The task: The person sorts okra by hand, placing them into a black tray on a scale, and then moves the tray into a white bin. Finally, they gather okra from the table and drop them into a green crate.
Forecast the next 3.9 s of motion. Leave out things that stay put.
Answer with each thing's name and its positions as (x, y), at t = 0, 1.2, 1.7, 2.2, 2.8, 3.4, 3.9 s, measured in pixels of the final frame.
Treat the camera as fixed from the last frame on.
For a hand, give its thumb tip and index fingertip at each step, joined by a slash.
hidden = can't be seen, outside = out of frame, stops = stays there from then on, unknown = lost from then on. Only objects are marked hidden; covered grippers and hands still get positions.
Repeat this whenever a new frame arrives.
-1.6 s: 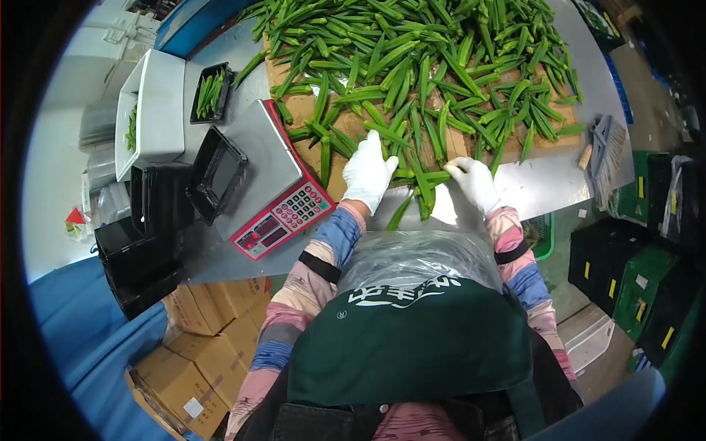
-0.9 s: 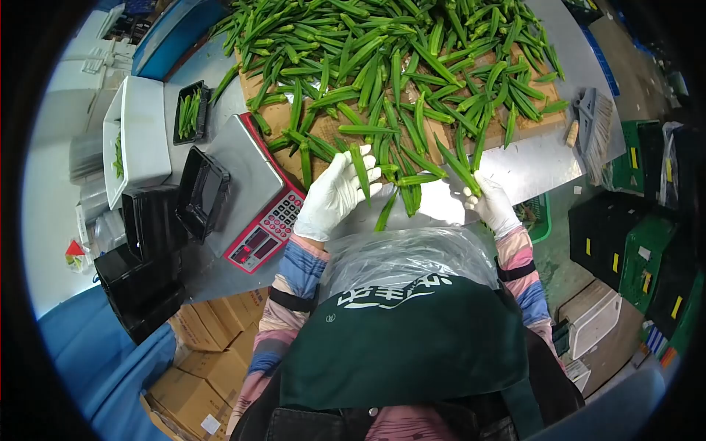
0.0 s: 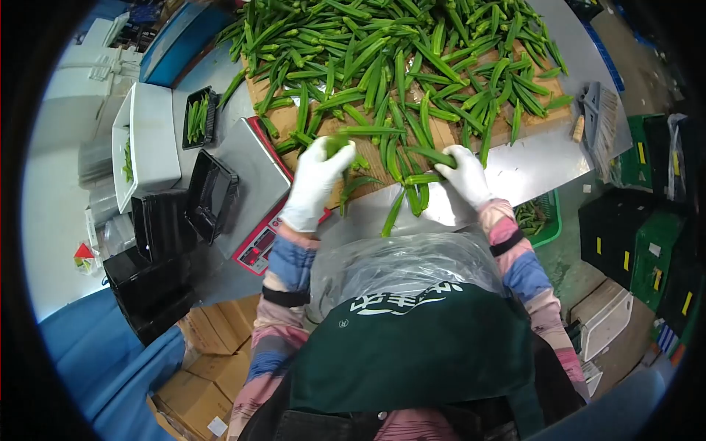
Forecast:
bunch of okra: (340, 149) (402, 208) (326, 154) (353, 156) (417, 177) (354, 178) (246, 196)
handful of okra: (432, 157) (416, 173) (484, 141) (462, 143) (450, 170) hidden hidden
left hand: (353, 147)/(351, 144) (400, 220)/(391, 205) (336, 158)/(327, 145) (344, 154)/(353, 145) (381, 156)/(410, 152) (330, 183)/(353, 156) (185, 217)/(225, 167)
right hand: (439, 166)/(445, 154) (415, 190)/(425, 178) (481, 149)/(498, 134) (462, 160)/(475, 137) (446, 171)/(431, 162) (340, 228)/(354, 163) (313, 198)/(303, 180)

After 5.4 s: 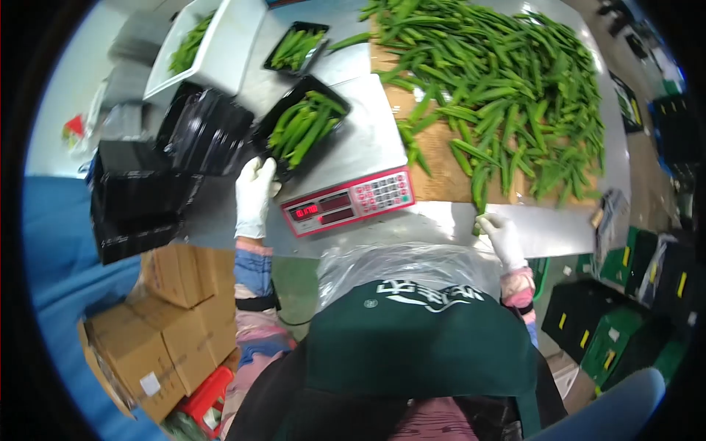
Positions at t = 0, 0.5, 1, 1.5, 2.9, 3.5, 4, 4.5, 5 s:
black plastic tray: (300, 125) (350, 142) (348, 142) (346, 143) (337, 119) (291, 43) (298, 43) stops
black plastic tray: hidden hidden hidden hidden hidden hidden hidden (240, 75) (376, 129)
bunch of okra: (301, 127) (301, 127) (301, 127) (301, 127) (339, 122) (290, 40) (297, 43) stops
curved okra pod: hidden hidden (503, 199) (536, 229) hidden hidden hidden hidden hidden
left hand: (271, 161)/(269, 158) (314, 162)/(313, 154) (312, 163)/(316, 160) (311, 163)/(314, 160) (294, 134)/(302, 133) (282, 53)/(274, 48) (195, 134)/(190, 135) (249, 111)/(246, 108) (445, 147)/(449, 132)
right hand: (480, 220)/(478, 221) (474, 199)/(485, 189) (503, 214)/(488, 207) (534, 248)/(525, 241) (450, 174)/(451, 160) (478, 198)/(482, 188) (481, 213)/(493, 207) (486, 217)/(488, 212) (546, 192)/(554, 187)

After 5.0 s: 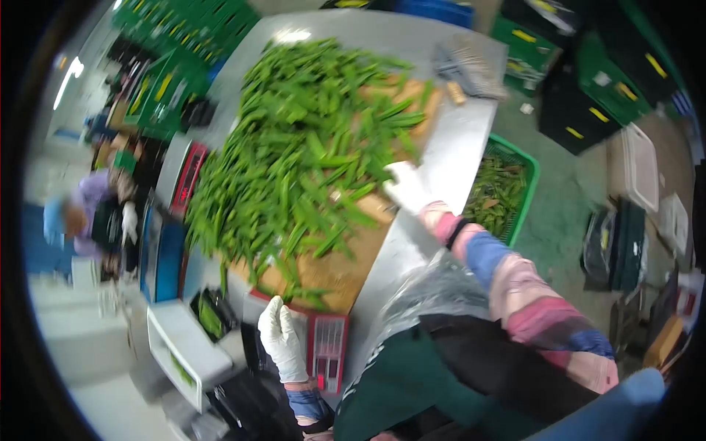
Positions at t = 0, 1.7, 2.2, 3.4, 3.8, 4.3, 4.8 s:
bunch of okra: hidden hidden hidden hidden (316, 250) (364, 225) (310, 173)
handful of okra: hidden hidden (508, 299) (507, 300) (489, 274) (412, 159) (418, 136)

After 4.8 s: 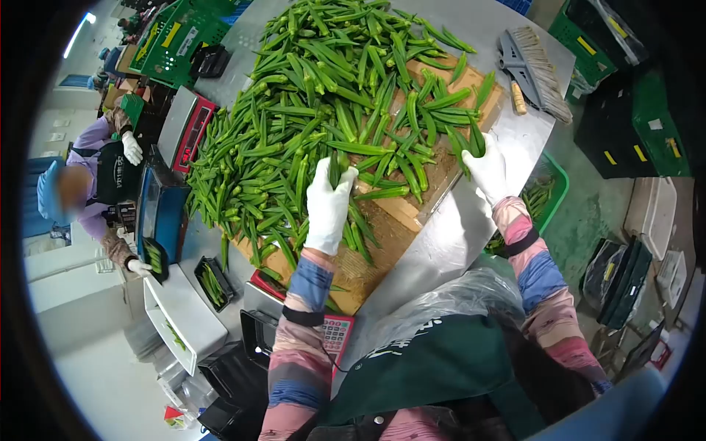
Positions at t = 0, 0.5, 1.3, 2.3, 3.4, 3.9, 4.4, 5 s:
bunch of okra: (336, 169) (364, 153) (353, 216) (399, 243) (234, 376) (263, 345) (270, 339) (273, 340)
handful of okra: (470, 143) (453, 152) (454, 195) (417, 238) hidden hidden hidden hidden
left hand: (354, 173)/(349, 167) (364, 159)/(363, 143) (371, 209)/(368, 197) (363, 240)/(395, 223) (231, 379)/(219, 359) (249, 368)/(233, 362) (280, 354)/(248, 349) (250, 380)/(244, 373)
right hand: (459, 153)/(469, 138) (446, 165)/(453, 152) (445, 198)/(439, 187) (417, 234)/(403, 224) (371, 232)/(370, 214) (366, 233)/(369, 213) (278, 341)/(256, 340) (346, 234)/(339, 223)

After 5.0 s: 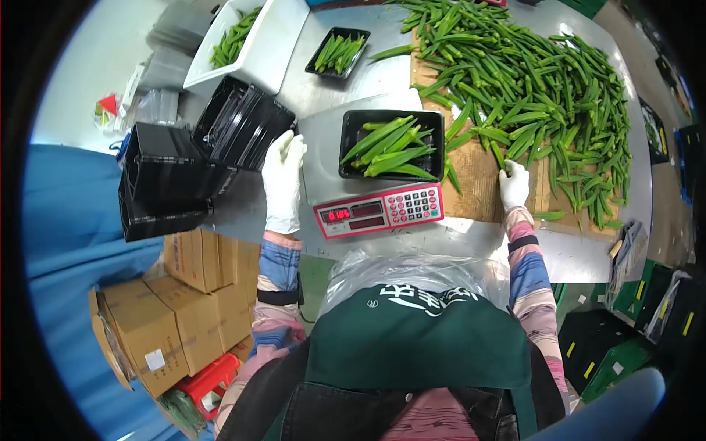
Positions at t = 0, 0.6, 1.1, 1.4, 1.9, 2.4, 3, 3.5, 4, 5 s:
black plastic tray: (392, 144) (397, 139) (403, 151) (394, 128) (324, 41) (334, 46) stops
black plastic tray: hidden hidden hidden hidden hidden hidden hidden (192, 105) (361, 151) (356, 134)
bunch of okra: (389, 149) (404, 141) (402, 154) (392, 129) (325, 40) (334, 48) (334, 48) (334, 48) (334, 48) hidden
handful of okra: (499, 157) (497, 176) (491, 184) (491, 184) (492, 185) (490, 184) (485, 205) (474, 186) (471, 171) (496, 217)
left hand: (300, 145)/(293, 134) (395, 163)/(395, 117) (362, 144)/(358, 127) (348, 132)/(354, 132) (318, 60)/(320, 60) (234, 95)/(234, 94) (214, 107)/(221, 105) (197, 115)/(197, 110) (386, 171)/(390, 153) (479, 169)/(477, 132)
right hand: (500, 171)/(506, 161) (506, 191)/(508, 183) (502, 199)/(504, 192) (502, 200)/(505, 193) (502, 200)/(505, 194) (499, 198)/(504, 192) (485, 224)/(492, 212) (474, 198)/(479, 187) (465, 176)/(471, 173) (492, 198)/(487, 199)

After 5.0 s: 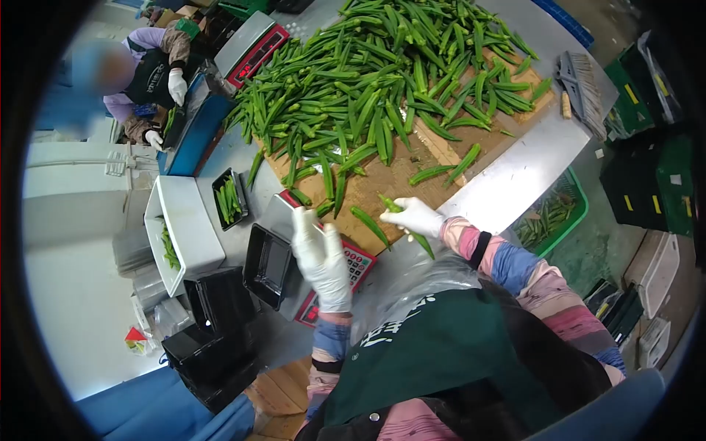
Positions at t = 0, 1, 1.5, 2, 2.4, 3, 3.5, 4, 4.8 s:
bunch of okra: hidden (440, 166) (437, 105) (421, 73) (460, 111) (453, 163) (436, 186) (374, 234) (289, 272)
handful of okra: (406, 224) (512, 113) (541, 81) (518, 75) (509, 97) (522, 128) (448, 184) hidden hidden
left hand: (329, 230)/(297, 214) (438, 175)/(439, 150) (437, 110)/(442, 99) (433, 76)/(424, 64) (465, 113)/(458, 97) (441, 138)/(454, 132) (422, 177)/(425, 162) (343, 231)/(378, 197) (255, 276)/(296, 234)
right hand: (384, 218)/(389, 216) (508, 119)/(513, 111) (533, 86)/(542, 83) (524, 89)/(526, 75) (517, 109)/(519, 92) (531, 130)/(507, 122) (442, 193)/(443, 171) (396, 231)/(383, 213) (341, 239)/(337, 228)

